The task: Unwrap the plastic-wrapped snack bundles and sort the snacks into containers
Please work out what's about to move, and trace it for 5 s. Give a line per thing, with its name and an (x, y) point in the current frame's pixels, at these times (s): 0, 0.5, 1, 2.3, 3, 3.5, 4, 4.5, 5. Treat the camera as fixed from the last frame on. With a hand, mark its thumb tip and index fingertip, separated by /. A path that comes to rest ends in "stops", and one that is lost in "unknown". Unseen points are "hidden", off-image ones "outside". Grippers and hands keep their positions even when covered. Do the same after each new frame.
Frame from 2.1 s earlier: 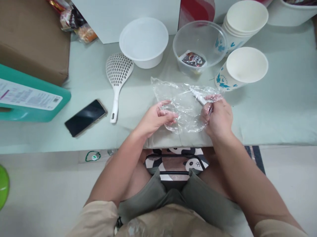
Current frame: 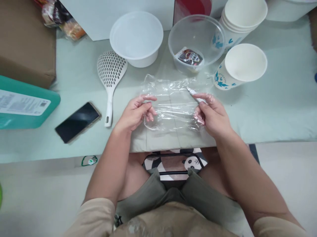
clear plastic wrap sheet: (173, 105) (174, 112) (172, 113) (167, 110) (169, 99) (172, 107) (169, 107) (171, 108) (164, 112)
left hand: (154, 105)/(155, 101) (143, 90)/(146, 103) (151, 105)/(144, 93) (143, 111)/(144, 111) (148, 107)/(138, 92) (151, 109)/(147, 100) (155, 106)/(151, 104) (148, 104)/(148, 105) (152, 104)/(148, 93)
right hand: (196, 100)/(192, 100) (200, 109)/(195, 115) (195, 108)/(191, 111) (190, 114)/(188, 117) (188, 109)/(197, 92) (190, 110)/(198, 91) (187, 110)/(189, 105) (201, 101)/(195, 110) (182, 134)/(180, 134)

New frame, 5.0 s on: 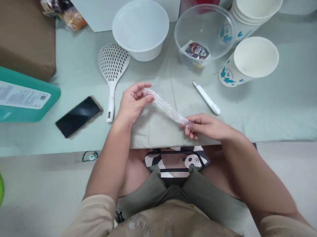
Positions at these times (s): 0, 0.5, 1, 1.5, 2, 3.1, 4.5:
clear plastic wrap sheet: (167, 107) (167, 108) (182, 104) (180, 108) (187, 108) (184, 111) hidden
left hand: (155, 99)/(151, 87) (151, 97)/(143, 88) (161, 103)/(157, 96) (174, 108)/(169, 102) (186, 114)/(183, 109) (188, 120)/(189, 108) (194, 91)/(187, 108)
right hand: (186, 130)/(184, 131) (192, 129)/(188, 132) (217, 108)/(208, 122) (193, 115)/(186, 118) (191, 113)/(188, 121) (180, 114)/(185, 116) (243, 70)/(280, 44)

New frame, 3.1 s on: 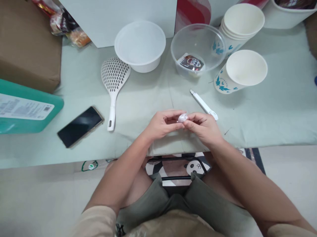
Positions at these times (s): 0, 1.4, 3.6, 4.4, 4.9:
wrapped brown and red snack bundle: hidden hidden (29, 29) (29, 29) (54, 57)
wrapped red and white snack bundle: (48, 7) (48, 7) (48, 7) (48, 7) (52, 44)
wrapped dark purple snack bundle: hidden hidden hidden outside (58, 33)
left hand: (188, 127)/(188, 116) (191, 100)/(185, 116) (74, 92)/(80, 89) (60, 90)/(75, 85) (48, 98)/(65, 90)
right hand: (180, 123)/(185, 123) (237, 79)/(268, 57) unknown

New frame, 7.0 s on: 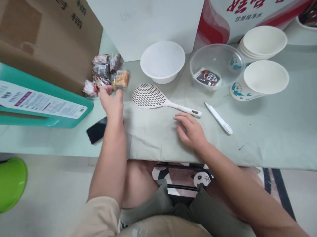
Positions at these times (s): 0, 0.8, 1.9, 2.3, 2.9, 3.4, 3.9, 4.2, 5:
white utility knife: (219, 118) (214, 116) (197, 118) (189, 119) (184, 122) (182, 123) (233, 113) (232, 116) (238, 121)
wrapped brown and red snack bundle: (103, 82) (164, 105) (180, 111) (179, 111) (170, 103) (163, 101) (165, 103) (177, 111) (190, 121)
left hand: (119, 90)/(112, 86) (165, 113)/(159, 99) (174, 101)/(181, 100) (173, 100)/(181, 98) (159, 95)/(173, 92) (148, 94)/(166, 91) (153, 93)/(169, 94) (170, 101)/(181, 102) (196, 117)/(200, 120)
right hand: (178, 125)/(172, 120) (209, 118)/(206, 111) unknown

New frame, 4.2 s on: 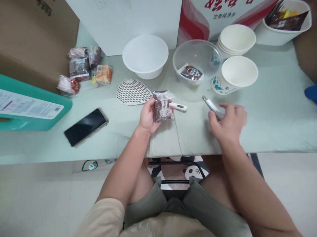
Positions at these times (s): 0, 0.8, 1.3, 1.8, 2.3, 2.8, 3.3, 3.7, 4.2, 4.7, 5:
wrapped brown and red snack bundle: (163, 107) (178, 117) (169, 103) (162, 104) (177, 111) (179, 113) (176, 104) (176, 110) (184, 113) (194, 105) (199, 102)
left hand: (155, 97)/(165, 97) (180, 111)/(185, 114) (168, 99)/(173, 100) (154, 94)/(167, 96) (180, 106)/(181, 103) (181, 110)/(183, 103) (173, 103)/(179, 102) (180, 111)/(176, 99) (172, 108)/(173, 94) (179, 114)/(173, 124) (175, 121)/(170, 124)
right hand: (208, 114)/(215, 108) (196, 95)/(195, 101) (171, 117)/(171, 118) (165, 132)/(168, 137) (181, 115)/(183, 120) (184, 112)/(185, 115) (173, 124)/(172, 124) (180, 115)/(182, 113) (182, 111)/(191, 97) (194, 107)/(207, 90) (207, 101)/(211, 88)

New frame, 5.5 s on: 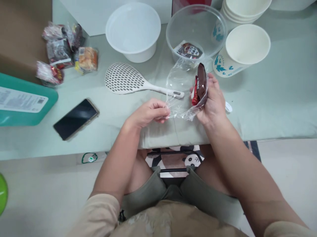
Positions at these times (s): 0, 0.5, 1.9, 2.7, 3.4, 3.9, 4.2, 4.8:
wrapped brown and red snack bundle: (199, 87) (182, 96) (164, 89) (174, 105) (171, 105) (169, 106) (163, 94) (156, 89)
right hand: (206, 79)/(202, 76) (186, 90)/(187, 89) (195, 91)/(198, 99) (189, 97)/(188, 97) (190, 90)/(198, 86) (204, 77)/(202, 90) (187, 91)/(183, 93) (175, 103)/(179, 95)

